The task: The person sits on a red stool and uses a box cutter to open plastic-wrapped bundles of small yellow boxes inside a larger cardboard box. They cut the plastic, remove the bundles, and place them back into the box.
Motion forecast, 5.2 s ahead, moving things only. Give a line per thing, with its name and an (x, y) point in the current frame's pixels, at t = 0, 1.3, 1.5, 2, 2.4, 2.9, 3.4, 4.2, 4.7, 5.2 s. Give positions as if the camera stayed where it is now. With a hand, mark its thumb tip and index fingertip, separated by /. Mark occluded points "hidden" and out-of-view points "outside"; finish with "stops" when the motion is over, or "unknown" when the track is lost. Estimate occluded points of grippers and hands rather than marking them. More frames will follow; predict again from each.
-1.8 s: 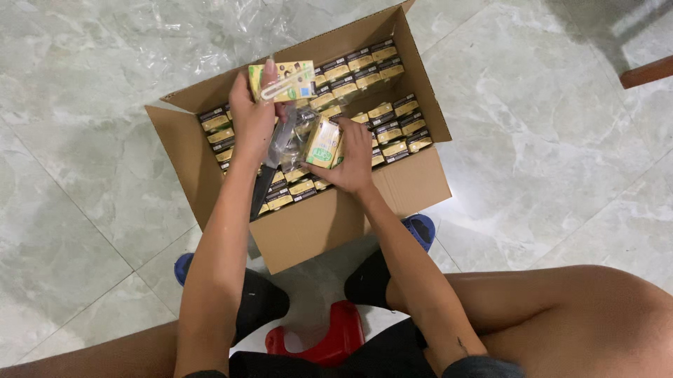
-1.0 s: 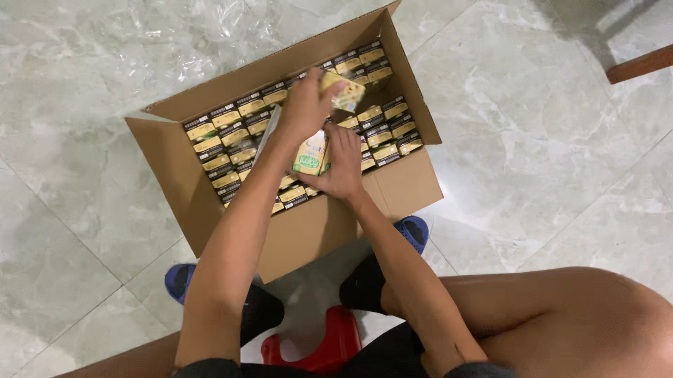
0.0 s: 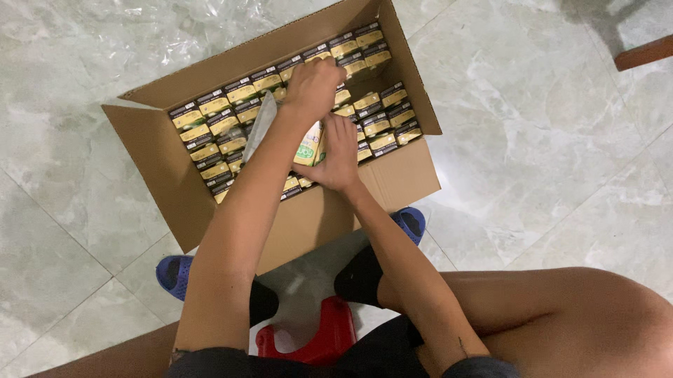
yellow drink carton: (308, 144) (301, 136) (295, 135) (292, 122) (292, 124) (292, 123) (294, 126) (260, 155) (282, 135) (284, 151)
yellow drink carton: (321, 149) (324, 154) (320, 155) (314, 137) (319, 138) (317, 136) (320, 139) (283, 163) (307, 144) (318, 151)
black-handled knife: (258, 133) (258, 154) (282, 181) (282, 178) (295, 166) (290, 174) (224, 174) (206, 228) stops
clear plastic wrap: hidden (278, 132) (266, 135) (263, 120) (263, 120) (263, 119) (266, 124) (269, 146) (294, 141) (303, 162)
left hand: (337, 80)/(341, 77) (251, 181)/(243, 181) (275, 197)/(269, 181) (275, 214)/(268, 171) (290, 211)/(285, 167) (292, 220)/(283, 179) (227, 202)/(219, 186) (246, 130)/(256, 148) (270, 123)/(265, 127) (257, 114)/(288, 130)
right hand: (292, 160)/(317, 115) (301, 160)/(338, 114) (300, 167)/(332, 118) (295, 155)/(325, 103) (303, 159)/(327, 107) (303, 161)/(330, 103) (302, 160)/(331, 102) (279, 193)/(276, 126) (320, 103)/(306, 113) (325, 102)/(309, 113)

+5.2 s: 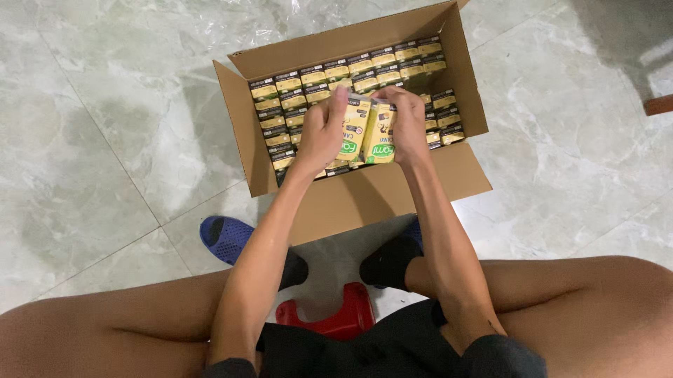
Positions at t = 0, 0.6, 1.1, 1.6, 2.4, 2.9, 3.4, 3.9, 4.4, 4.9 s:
yellow drink carton: (352, 128) (356, 104) (352, 112) (358, 99) (348, 89) (427, 76) (425, 90) (421, 90) hidden hidden
yellow drink carton: (381, 132) (384, 123) (391, 121) (412, 125) (375, 144) (383, 144) stops
black-handled knife: (284, 174) (284, 174) (284, 174) (284, 174) (284, 174) hidden hidden hidden (328, 129) (305, 100)
clear plastic wrap: (364, 142) (364, 154) (363, 158) (379, 137) (355, 128) stops
left hand: (340, 90)/(356, 112) (363, 99)/(357, 96) (344, 98)/(365, 109) (340, 82)/(361, 89) (362, 105)/(344, 74) (422, 91)/(424, 58) (418, 97)/(424, 89) (416, 104)/(412, 91) (331, 156)/(312, 140) (318, 142)/(306, 132)
right hand: (392, 94)/(375, 102) (400, 83)/(386, 90) (406, 82)/(393, 89) (412, 91)/(404, 101) (392, 112)/(392, 127) (405, 124)/(426, 103) (406, 127)/(427, 108) (409, 127)/(428, 105) (405, 126)/(428, 101) (406, 120)/(429, 96)

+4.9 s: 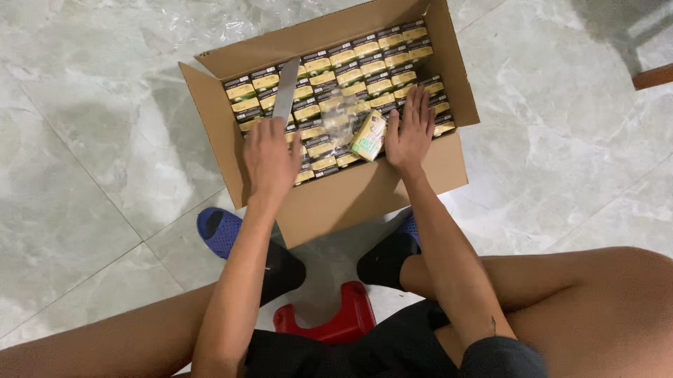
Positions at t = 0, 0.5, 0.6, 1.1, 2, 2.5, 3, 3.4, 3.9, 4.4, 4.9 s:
yellow drink carton: (369, 135) (371, 137) (370, 137) (373, 88) (393, 29) (367, 34) (364, 45) (356, 36) (371, 39) (372, 16) (378, 1)
black-handled knife: (282, 105) (280, 123) stops
clear plastic wrap: (341, 119) (356, 121) (355, 119) (376, 63) (355, 28) (340, 87) (335, 93) (318, 83) (328, 79) (325, 60) (332, 50)
left hand: (302, 139)/(289, 130) (377, 140)/(357, 124) (370, 131)/(361, 123) (396, 50)/(390, 43) (348, 6)/outside outside outside outside outside outside outside
right hand: (394, 109)/(416, 82) (392, 111)/(414, 83) (391, 108)/(414, 80) (415, 24)/(397, 75) (392, 49)/(392, 39) (362, 49)/(374, 17) (352, 42)/(365, 21) (353, 39)/outside (356, 37)/outside (352, 46)/outside (359, 27)/outside

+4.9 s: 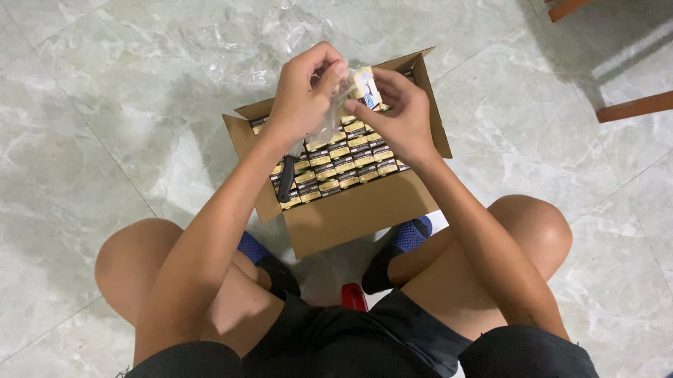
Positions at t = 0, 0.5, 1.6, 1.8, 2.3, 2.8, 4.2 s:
yellow drink carton: (364, 90) (368, 91) (393, 71) (384, 86) (395, 111) (418, 103) (412, 113)
clear plastic wrap: (333, 110) (337, 114) (279, 103) (302, 134) stops
left hand: (344, 65)/(340, 73) (356, 76)/(344, 76) (288, 57)/(289, 56) (343, 76)/(341, 86) (401, 104)/(383, 92) (424, 109)/(417, 93) (410, 120)/(414, 104)
right hand: (351, 108)/(361, 72) (356, 99)/(366, 87) (406, 84)/(398, 90) (399, 94)/(389, 101) (408, 148)/(412, 145) (415, 151)/(428, 133) (423, 163)/(421, 128)

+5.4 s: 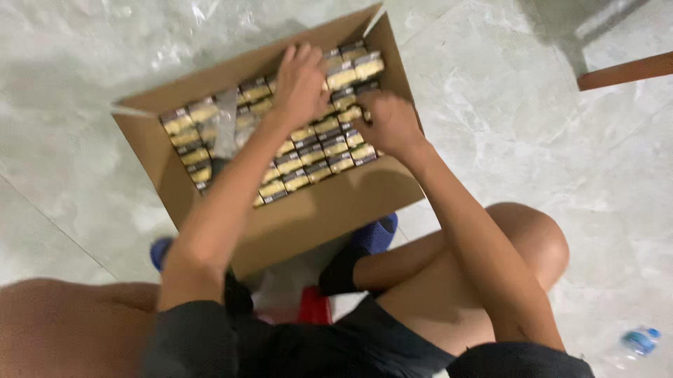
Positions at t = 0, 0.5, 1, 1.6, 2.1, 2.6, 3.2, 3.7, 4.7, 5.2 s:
black-handled knife: (223, 147) (223, 147) (223, 147) (223, 147) (224, 129) (254, 128) (226, 128) (258, 137) (261, 157) (275, 152)
wrapped four-pack of yellow cartons: (342, 79) (317, 130) (300, 114) (302, 114) (306, 111) (305, 114) (295, 123) (291, 124) (308, 115) (306, 120)
left hand: (329, 89)/(328, 65) (321, 125)/(307, 113) (245, 142)/(225, 115) (194, 64)/(180, 52) (236, 159)/(217, 144) (247, 158)/(253, 164) (240, 154)/(241, 156) (256, 165)/(255, 168) (258, 194)/(244, 161) (279, 180)/(262, 148)
right hand: (355, 115)/(358, 97) (342, 124)/(350, 114) (333, 152)/(332, 133) (321, 156)/(320, 138) (329, 147)/(324, 124) (303, 150)/(270, 90) (286, 101)/(278, 111) (288, 101)/(300, 94) (295, 148)/(291, 84) (287, 145)/(288, 86)

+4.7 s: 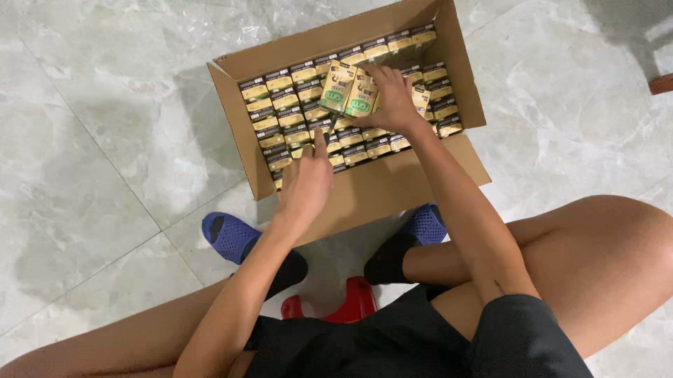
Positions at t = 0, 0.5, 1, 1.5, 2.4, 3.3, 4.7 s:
black-handled knife: (332, 124) (342, 124) (336, 128) (335, 136) hidden (295, 117) (295, 117)
wrapped four-pack of yellow cartons: (374, 97) (373, 100) (373, 103) (373, 101) (371, 123) (371, 130) (361, 115)
left hand: (322, 165)/(313, 130) (341, 157)/(330, 121) (335, 174)/(326, 133) (326, 182)/(324, 140) (293, 128)/(284, 124) (345, 107)/(331, 114) (351, 93)/(351, 104)
right hand: (357, 129)/(362, 64) (350, 126)/(361, 65) (348, 129)/(358, 68) (350, 128)/(360, 66) (355, 149)/(359, 97) (354, 93)/(356, 104) (373, 71)/(365, 99)

